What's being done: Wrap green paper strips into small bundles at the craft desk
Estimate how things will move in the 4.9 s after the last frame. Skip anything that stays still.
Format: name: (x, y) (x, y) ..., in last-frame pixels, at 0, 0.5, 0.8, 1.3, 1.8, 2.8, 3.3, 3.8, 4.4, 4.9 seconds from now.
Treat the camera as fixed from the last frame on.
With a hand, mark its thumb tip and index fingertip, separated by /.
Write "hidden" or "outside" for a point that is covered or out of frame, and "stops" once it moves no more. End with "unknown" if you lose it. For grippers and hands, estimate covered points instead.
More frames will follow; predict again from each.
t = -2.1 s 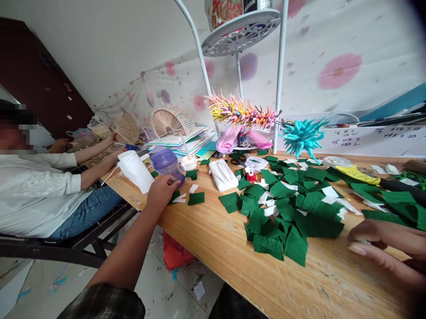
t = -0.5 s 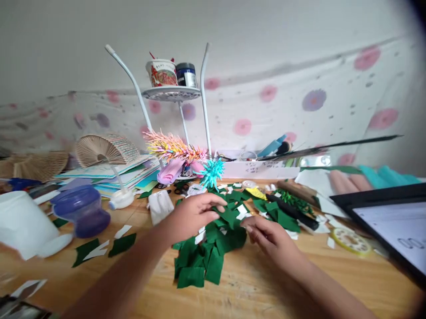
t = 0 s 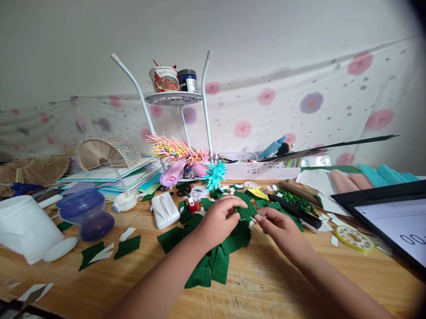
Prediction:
green crepe paper strip: (245, 211) (246, 220) (248, 222) (253, 220) (256, 228) (241, 223) (243, 235) (242, 232) (241, 228) (239, 228)
green crepe paper square: hidden hidden hidden (256, 216) (255, 267) stops
left hand: (237, 216)/(249, 209) (240, 223)/(253, 212) (237, 228)/(255, 209) (248, 229)/(243, 236) (252, 225)/(248, 211) (238, 217)/(236, 222) (242, 227)/(241, 231) (243, 225)/(241, 230) (238, 216)/(233, 224) (243, 223)/(244, 225)
right hand: (255, 217)/(256, 225) (256, 220)/(257, 225) (260, 216)/(266, 226) (262, 215)/(278, 228) (259, 222)/(278, 233) (258, 223)/(257, 225) (277, 211)/(284, 223) (372, 226)/(393, 242) (249, 222)/(249, 227) (245, 229)/(249, 230)

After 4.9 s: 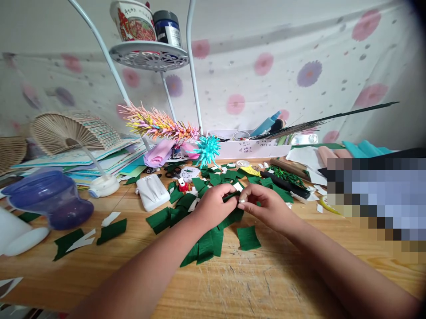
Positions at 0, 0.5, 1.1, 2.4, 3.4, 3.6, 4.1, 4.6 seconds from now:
green crepe paper strip: (233, 204) (238, 210) (239, 214) (234, 205) (237, 220) (235, 219) (237, 212) (237, 211)
small white paper bud: (241, 202) (242, 199) (244, 201) (244, 195) (249, 215) (247, 215) (246, 206) hidden
left hand: (236, 198)/(237, 201) (236, 202)/(235, 210) (239, 208)/(244, 208) (242, 198)/(243, 194) (248, 218)/(249, 215) (246, 216)/(243, 213) (243, 210)/(244, 204) (245, 210)/(243, 204)
right hand: (239, 204)/(243, 205) (241, 201)/(245, 203) (243, 202)/(246, 203) (246, 196)/(245, 201) (250, 219)/(252, 217) (250, 219)/(249, 217) (248, 210)/(249, 209) (248, 208)/(250, 209)

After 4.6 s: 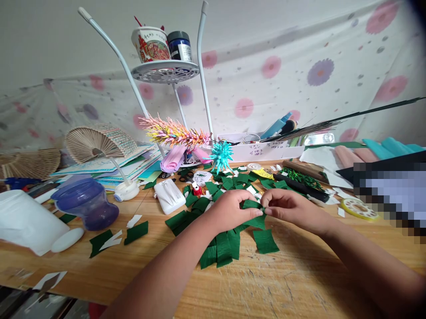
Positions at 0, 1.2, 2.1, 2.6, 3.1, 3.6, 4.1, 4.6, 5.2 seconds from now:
green crepe paper strip: (254, 214) (254, 210) (257, 201) (260, 209) (257, 207) (257, 204) (253, 202) (251, 207) (257, 217)
left hand: (261, 213)/(259, 207) (258, 208)/(251, 213) (256, 206)/(248, 211) (260, 205)/(248, 210) (259, 203)/(250, 209) (254, 201)/(245, 207) (260, 205)/(255, 203) (259, 205)/(255, 203) (262, 215)/(257, 212)
right hand: (266, 210)/(267, 212) (261, 216)/(271, 215) (262, 206)/(265, 206) (263, 209)/(266, 208) (261, 209)/(262, 206) (264, 200)/(256, 204) (264, 202)/(260, 198) (266, 205)/(264, 205) (261, 207)/(265, 212)

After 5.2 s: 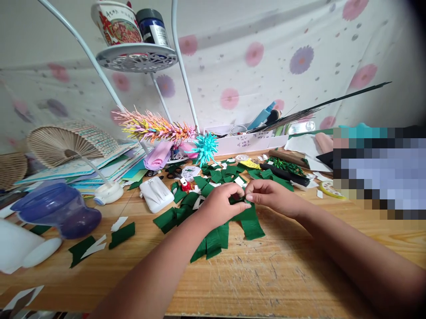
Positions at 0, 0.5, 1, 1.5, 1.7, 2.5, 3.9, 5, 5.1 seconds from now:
green crepe paper strip: (242, 206) (245, 205) (245, 206) (244, 205) (243, 208) (246, 205) (246, 198) (246, 192) (245, 192)
left hand: (248, 204)/(242, 202) (251, 202)/(246, 197) (249, 202)/(240, 204) (248, 203)/(243, 203) (249, 204)/(244, 204) (246, 201)/(251, 200) (248, 199)/(248, 195) (246, 194)/(238, 203) (243, 193)/(238, 202)
right hand: (245, 197)/(249, 201) (248, 195)/(249, 202) (249, 194)/(253, 205) (249, 200)/(248, 202) (251, 204)/(249, 204) (254, 201)/(253, 199) (252, 194)/(254, 196) (250, 192)/(250, 195) (250, 191)/(248, 194)

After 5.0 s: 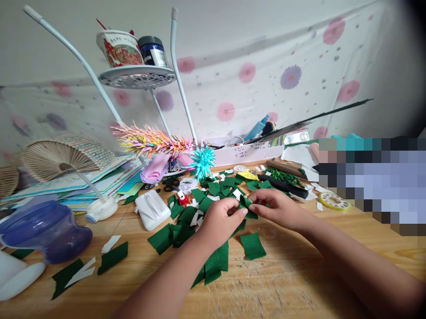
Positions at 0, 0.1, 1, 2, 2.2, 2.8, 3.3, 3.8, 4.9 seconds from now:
green crepe paper strip: (246, 208) (245, 208) (236, 209) (242, 217) (242, 219) (237, 217) (236, 219) (240, 222) (245, 231)
left hand: (246, 210)/(239, 220) (243, 209)/(238, 218) (241, 209)/(235, 208) (240, 210)/(241, 200) (240, 210)/(244, 205) (242, 209)/(241, 208) (240, 212)/(240, 210) (248, 217)/(243, 216) (252, 225)/(252, 225)
right hand: (250, 208)/(250, 211) (250, 207)/(249, 210) (242, 214)/(243, 220) (245, 207)/(240, 203) (244, 208)/(245, 208) (245, 206)/(241, 207) (247, 206)/(243, 210) (247, 215)/(248, 216) (254, 226)/(257, 227)

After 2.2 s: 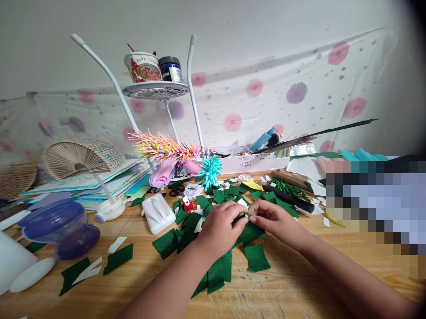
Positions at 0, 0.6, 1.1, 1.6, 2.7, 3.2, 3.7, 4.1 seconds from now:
green crepe paper strip: (248, 229) (242, 226) (242, 228) (246, 231) (250, 241) (254, 249) (258, 245) (258, 240)
left hand: (245, 218)/(249, 214) (248, 219)/(247, 217) (246, 221)/(245, 219) (253, 226)/(248, 225) (257, 235)/(257, 235) (261, 243)/(262, 242) (256, 237)/(265, 233) (258, 230)/(260, 226)
right hand: (250, 218)/(251, 218) (251, 215)/(247, 216) (252, 216)/(249, 219) (253, 224)/(253, 225) (259, 236)/(262, 237) (265, 247)/(267, 246) (264, 237)/(261, 236) (264, 229)/(260, 229)

